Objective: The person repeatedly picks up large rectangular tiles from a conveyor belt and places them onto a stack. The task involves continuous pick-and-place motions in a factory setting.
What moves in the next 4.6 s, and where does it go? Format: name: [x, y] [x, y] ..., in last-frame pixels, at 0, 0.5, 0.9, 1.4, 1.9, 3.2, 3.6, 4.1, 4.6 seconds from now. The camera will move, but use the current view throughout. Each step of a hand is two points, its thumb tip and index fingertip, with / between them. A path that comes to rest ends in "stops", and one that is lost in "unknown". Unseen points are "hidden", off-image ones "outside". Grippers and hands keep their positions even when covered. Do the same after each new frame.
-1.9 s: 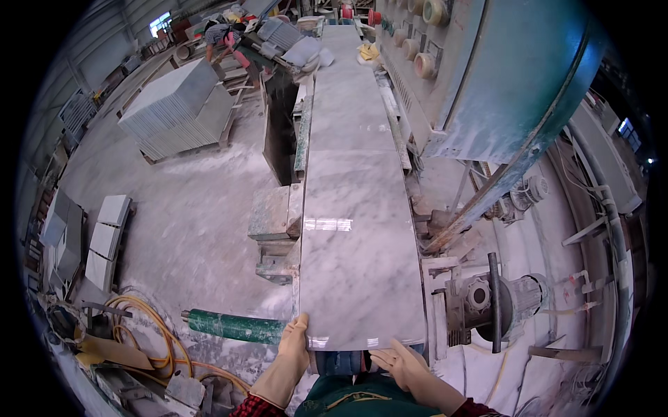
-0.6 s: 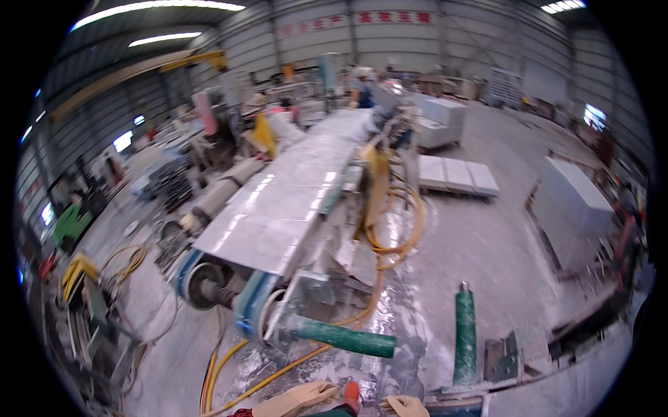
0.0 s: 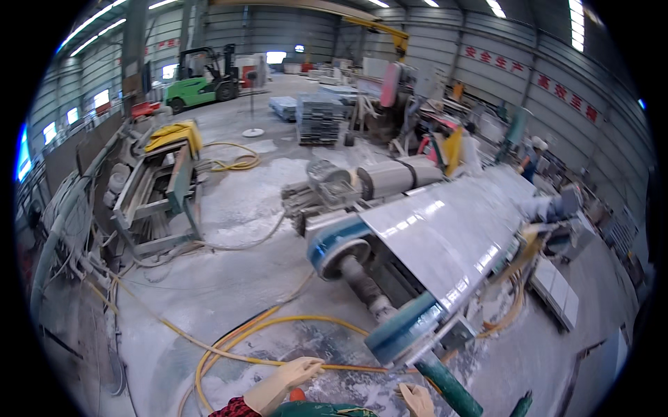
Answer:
left hand: [319, 365]/[320, 364] [263, 340]/[266, 340] [276, 289]/[275, 287] [346, 244]/[352, 238] [374, 242]/[380, 230] [371, 239]/[376, 231] stops
right hand: [403, 387]/[404, 387] [428, 312]/[436, 305] [430, 295]/[441, 292] stops

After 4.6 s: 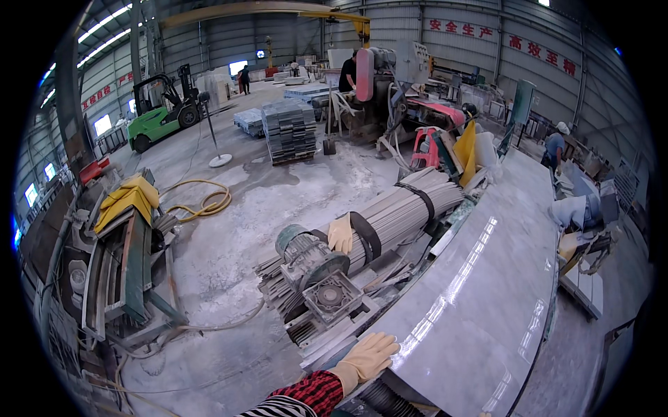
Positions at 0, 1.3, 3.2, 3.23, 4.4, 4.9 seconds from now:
left hand: [390, 360]/[396, 349] [386, 365]/[392, 352] [380, 372]/[388, 357] [380, 373]/[389, 357] [380, 386]/[383, 373] [376, 379]/[379, 370]

